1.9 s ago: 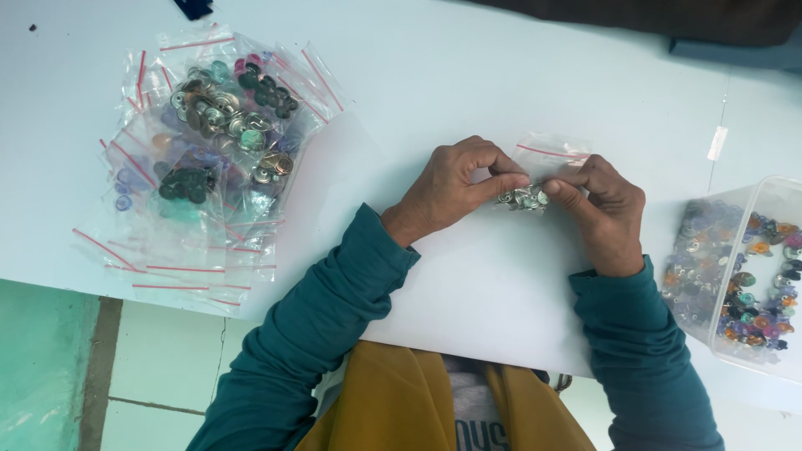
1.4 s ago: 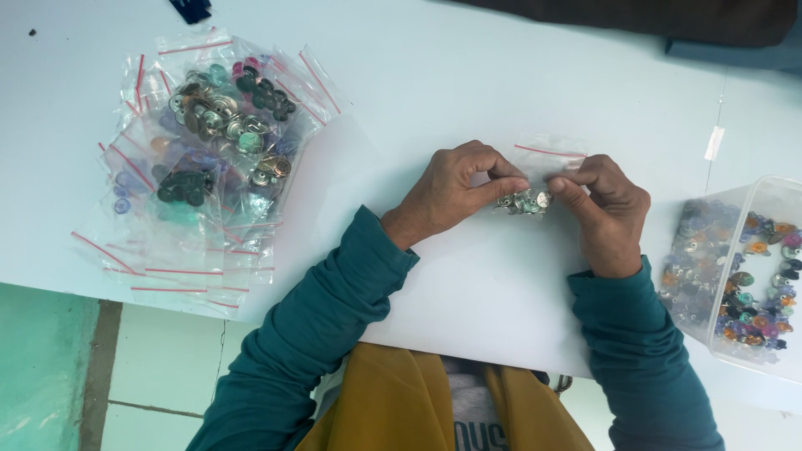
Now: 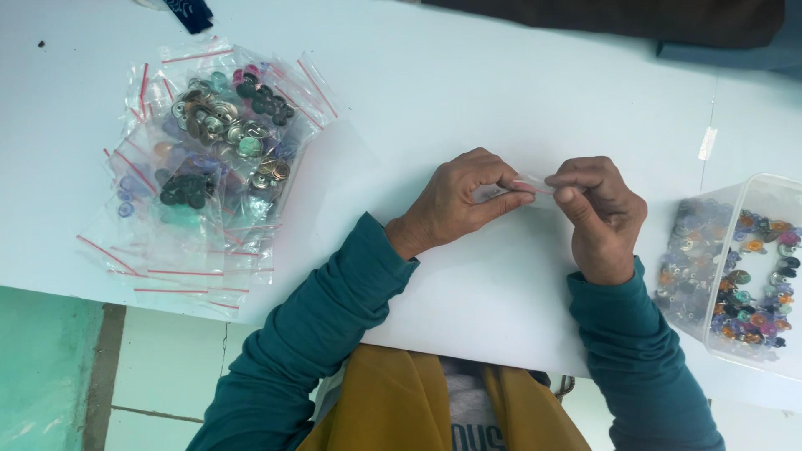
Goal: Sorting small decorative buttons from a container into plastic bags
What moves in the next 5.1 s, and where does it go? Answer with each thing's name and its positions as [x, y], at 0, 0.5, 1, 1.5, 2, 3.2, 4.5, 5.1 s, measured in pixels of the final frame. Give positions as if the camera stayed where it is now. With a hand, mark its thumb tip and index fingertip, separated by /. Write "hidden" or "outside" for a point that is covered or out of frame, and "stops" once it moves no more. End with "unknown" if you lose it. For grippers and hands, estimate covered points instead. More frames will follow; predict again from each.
left hand: [529, 201]/[520, 194] [526, 198]/[523, 190] [521, 193]/[520, 187] [522, 196]/[521, 190] [517, 188]/[515, 184] [515, 180]/[508, 176] [530, 190]/[528, 179] [519, 182]/[519, 175]
right hand: [562, 185]/[554, 183] [550, 191]/[549, 187] [562, 187]/[559, 185] [538, 193]/[537, 194] [504, 205]/[510, 200] [494, 185]/[491, 184] [535, 188]/[537, 181] [543, 184]/[545, 177]

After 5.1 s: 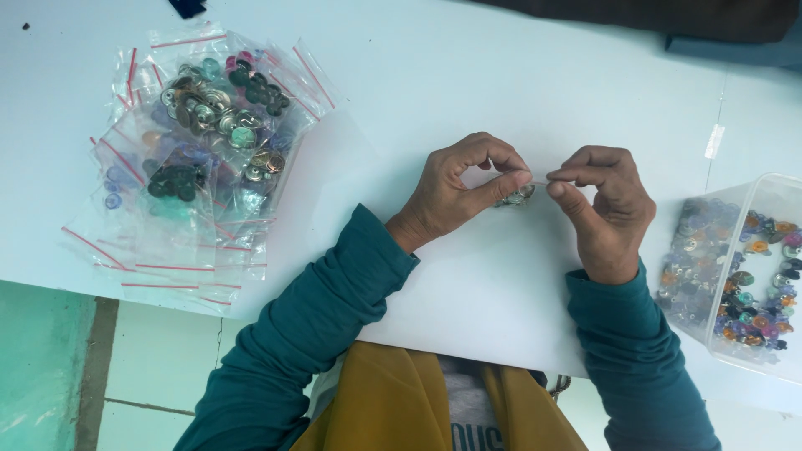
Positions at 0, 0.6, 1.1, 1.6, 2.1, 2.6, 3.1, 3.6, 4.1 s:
zip bag of silver buttons: [520, 189] [521, 175] [531, 169] [528, 176] [481, 199] [289, 124] [197, 145] [211, 142] [211, 142]
left hand: [525, 179]/[525, 171] [522, 180]/[518, 151] [525, 189]/[524, 163] [519, 197]/[524, 169] [443, 242]/[417, 165] [237, 265]/[156, 228] [230, 262]/[177, 217] [205, 296]/[163, 273] [517, 321]/[528, 318]
right hand: [549, 181]/[551, 174] [512, 187]/[518, 183] [518, 182]/[526, 179] [518, 190]/[520, 192] [478, 218]/[475, 209] [248, 163]/[236, 141] [176, 215]/[152, 185] [250, 236]/[226, 203] [574, 310]/[563, 281]

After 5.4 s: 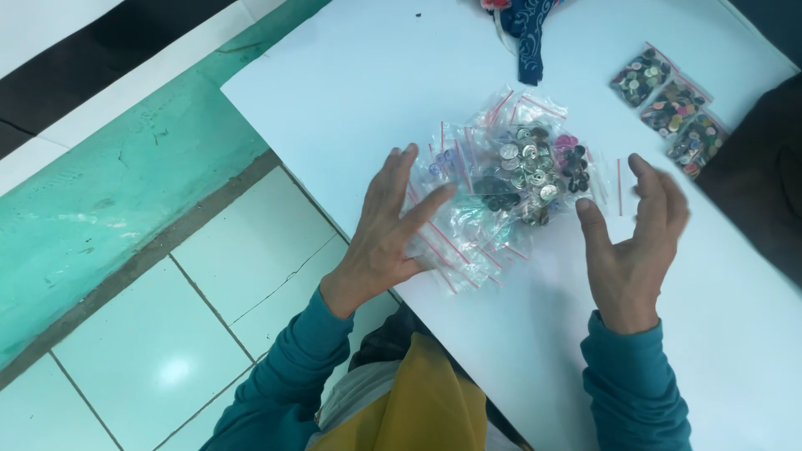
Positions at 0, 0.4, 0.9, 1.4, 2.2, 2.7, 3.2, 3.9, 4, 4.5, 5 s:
zip bag of silver buttons: [520, 160] [520, 160] [520, 160] [520, 160] [520, 160] [535, 160] [526, 166] [484, 189] [477, 190] [558, 176] hidden
bunch of bags of orange, purple and green buttons: [470, 182] [470, 182] [470, 182] [470, 182] [470, 182] [470, 182] [470, 182] [461, 168] [455, 167] [484, 177] [476, 185]
zip bag of dark green buttons: [497, 194] [497, 194] [497, 194] [497, 194] [497, 194] [497, 194] [515, 182] [500, 191] [498, 190] [546, 190] hidden
stack of clear red-striped zip bags: [461, 248] [469, 235] [464, 231] [459, 246] stops
left hand: [456, 261]/[448, 188] [466, 209]/[471, 204] [425, 216]/[455, 149] [516, 93]/[454, 87] [563, 111]/[568, 106] [552, 104]/[572, 106] [495, 106]/[531, 87] [444, 178]/[462, 143] [428, 176]/[449, 146] [447, 162]/[470, 136] [432, 204]/[455, 158]
right hand: [584, 203]/[633, 163] [486, 246]/[508, 160] [481, 239]/[494, 172] [621, 191]/[634, 175] [614, 157]/[609, 148] [544, 195]/[557, 146] [547, 180]/[543, 164] [484, 227]/[474, 198] [482, 218]/[473, 202] [570, 127]/[565, 123] [522, 146]/[532, 153]

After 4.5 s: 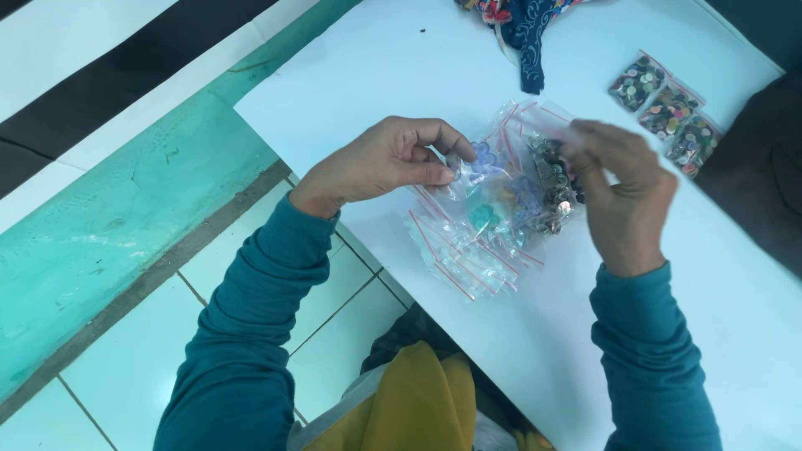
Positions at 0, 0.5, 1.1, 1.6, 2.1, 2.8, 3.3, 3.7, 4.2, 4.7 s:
bunch of bags of orange, purple and green buttons: [489, 190] [480, 197] [471, 203] [472, 197] [584, 160] [778, 210] [722, 190] [694, 164] [630, 173] [632, 156]
zip bag of black buttons: [583, 177] [583, 177] [583, 177] [583, 177] [592, 183] [602, 191] [589, 188] [570, 184] [566, 178] [555, 172]
left hand: [455, 179]/[475, 154] [440, 218]/[459, 174] [443, 218]/[465, 163] [454, 205]/[473, 154] [468, 151]/[480, 130] [593, 206]/[612, 182] [580, 195]/[588, 191] [581, 202]/[578, 185] [579, 202]/[576, 185] [569, 198]/[562, 182]
right hand: [568, 142]/[563, 137] [522, 160]/[533, 166] [495, 205]/[491, 194] [462, 248]/[466, 200] [624, 141]/[632, 109] outside [769, 195]/[753, 182] [737, 158]/[737, 144] [589, 200]/[615, 165] [624, 160]/[629, 148]

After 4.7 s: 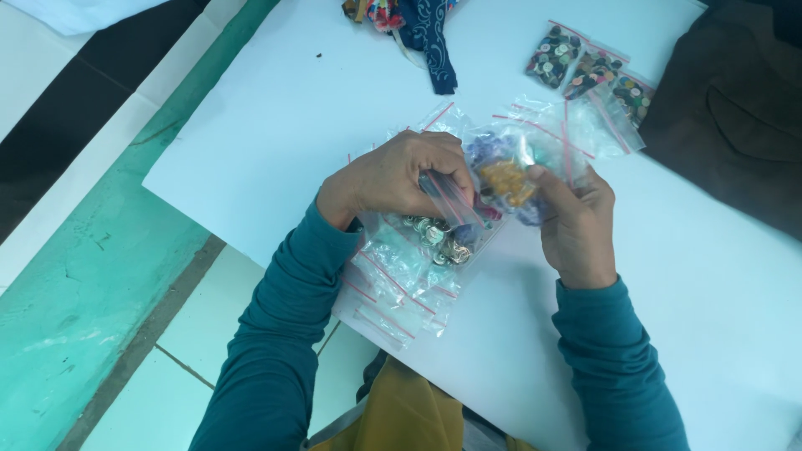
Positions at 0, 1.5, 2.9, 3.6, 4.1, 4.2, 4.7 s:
bunch of bags of orange, purple and green buttons: [533, 160] [511, 177] [506, 193] [484, 207] stops
zip bag of black buttons: [449, 200] [455, 191] [464, 189] [427, 222] [414, 238] stops
stack of clear red-striped zip bags: [399, 291] [399, 291] [399, 291] [399, 291] [399, 291] [399, 291] [418, 305]
left hand: [475, 222]/[466, 204] [479, 221]/[483, 196] [492, 210]/[495, 194] [451, 202]/[470, 151] [337, 312]/[366, 253] [359, 350]/[370, 264] [361, 307]/[395, 272]
right hand: [527, 165]/[532, 149] [491, 206]/[522, 145] [505, 205]/[520, 129] [542, 249]/[540, 220] [485, 275]/[439, 264] [463, 265]/[427, 258] [478, 291]/[428, 268]

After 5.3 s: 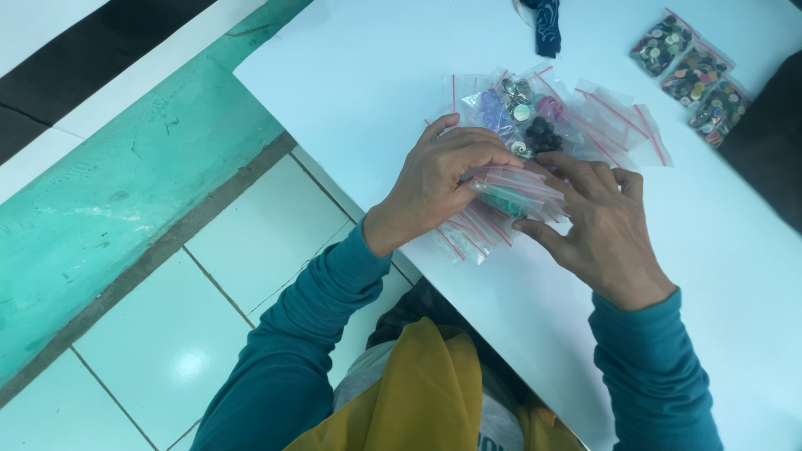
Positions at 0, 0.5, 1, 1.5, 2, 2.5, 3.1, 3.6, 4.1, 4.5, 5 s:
zip bag of black buttons: [543, 135] [543, 135] [543, 135] [543, 135] [543, 135] [543, 135] [543, 135] [553, 141] [546, 176] [544, 178] hidden
stack of clear red-striped zip bags: [504, 200] [503, 185] [516, 195] [499, 207] [499, 221] [486, 236] [486, 234] [490, 232] [497, 231] [492, 242] [492, 242]
left hand: [486, 174]/[517, 162] [495, 204]/[488, 136] [419, 199]/[495, 124] [504, 222]/[483, 153] [478, 204]/[497, 185] [488, 206]/[487, 201] [494, 218]/[486, 203] [491, 201]/[487, 199] [493, 195]/[492, 196] [446, 221]/[473, 183] [422, 205]/[463, 157]
right hand: [517, 223]/[529, 167] [561, 175]/[541, 159] [541, 200]/[563, 209] [529, 228]/[536, 176] [553, 223]/[551, 191] [561, 223]/[555, 173] [580, 194]/[558, 179] [558, 168]/[566, 163] [553, 215]/[545, 202] [556, 209]/[538, 195] [502, 146]/[493, 110]

